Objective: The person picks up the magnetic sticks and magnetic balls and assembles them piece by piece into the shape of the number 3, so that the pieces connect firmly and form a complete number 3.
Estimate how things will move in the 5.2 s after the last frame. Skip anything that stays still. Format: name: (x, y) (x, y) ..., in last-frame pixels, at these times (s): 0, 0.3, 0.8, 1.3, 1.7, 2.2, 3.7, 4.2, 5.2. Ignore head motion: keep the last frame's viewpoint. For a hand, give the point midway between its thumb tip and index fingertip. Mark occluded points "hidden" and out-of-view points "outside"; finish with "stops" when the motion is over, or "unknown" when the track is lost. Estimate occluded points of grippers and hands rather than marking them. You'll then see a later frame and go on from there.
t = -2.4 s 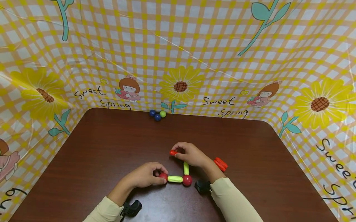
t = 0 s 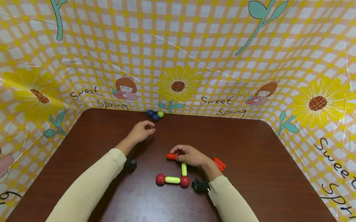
blue magnetic ball: (155, 117) (155, 117) (156, 116) (156, 118) (159, 125) (159, 144) (161, 157) stops
left hand: (165, 128) (166, 119) (169, 117) (169, 119) (172, 125) (171, 143) (175, 157) stops
right hand: (184, 156) (184, 156) (184, 156) (184, 156) (183, 156) (183, 156) (183, 156) (193, 151) (225, 165)

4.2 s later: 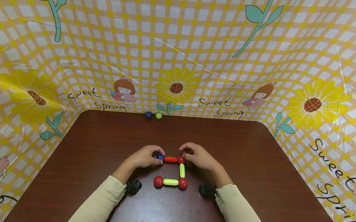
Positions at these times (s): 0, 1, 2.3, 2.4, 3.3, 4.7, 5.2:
red magnetic stick: (215, 167) (213, 166) (212, 171) (212, 171) (196, 153) (181, 149) (180, 149)
right hand: (191, 153) (223, 166) (220, 170) (220, 169) (205, 153) (191, 147) (190, 148)

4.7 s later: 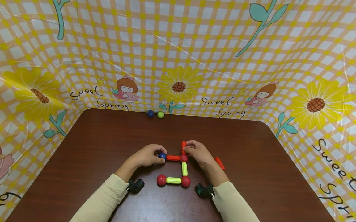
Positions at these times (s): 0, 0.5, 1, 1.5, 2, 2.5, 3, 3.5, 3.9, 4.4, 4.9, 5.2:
green magnetic ball: (161, 115) (161, 115) (161, 115) (161, 115) (161, 115) (161, 115) (163, 115) (164, 118) (171, 122) (178, 131) (183, 138) (183, 140)
left hand: (176, 157) (176, 158) (176, 157) (176, 158) (176, 153) (176, 124) (176, 116) (177, 119) (183, 121) (189, 130) (194, 138) (194, 139)

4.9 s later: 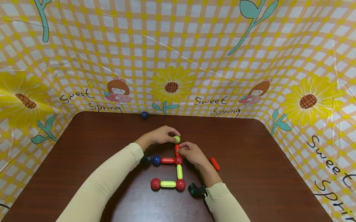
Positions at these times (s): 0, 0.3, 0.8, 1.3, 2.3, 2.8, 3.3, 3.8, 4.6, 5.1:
red magnetic stick: (215, 164) (215, 164) (215, 164) (215, 164) (215, 164) (215, 164) (213, 162) (208, 156) (183, 140) (174, 136)
left hand: (188, 138) (189, 140) (189, 141) (188, 141) (172, 152) (168, 157) stops
right hand: (188, 149) (188, 149) (187, 149) (188, 149) (217, 151) (223, 160) (222, 163) (216, 156) (192, 141) (184, 136)

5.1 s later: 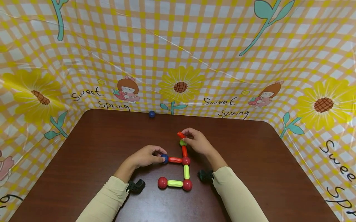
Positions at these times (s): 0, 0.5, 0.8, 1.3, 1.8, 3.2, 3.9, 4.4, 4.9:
red magnetic stick: (182, 136) (177, 137) (176, 139) stops
blue magnetic ball: (152, 114) (152, 114) (152, 114) (152, 114) (152, 114) (153, 115) (155, 119) (161, 132) (166, 138)
left hand: (176, 157) (176, 157) (176, 157) (176, 157) (175, 155) (166, 115) (167, 118) (172, 132) (177, 138)
right hand: (191, 136) (186, 137) (186, 139) stops

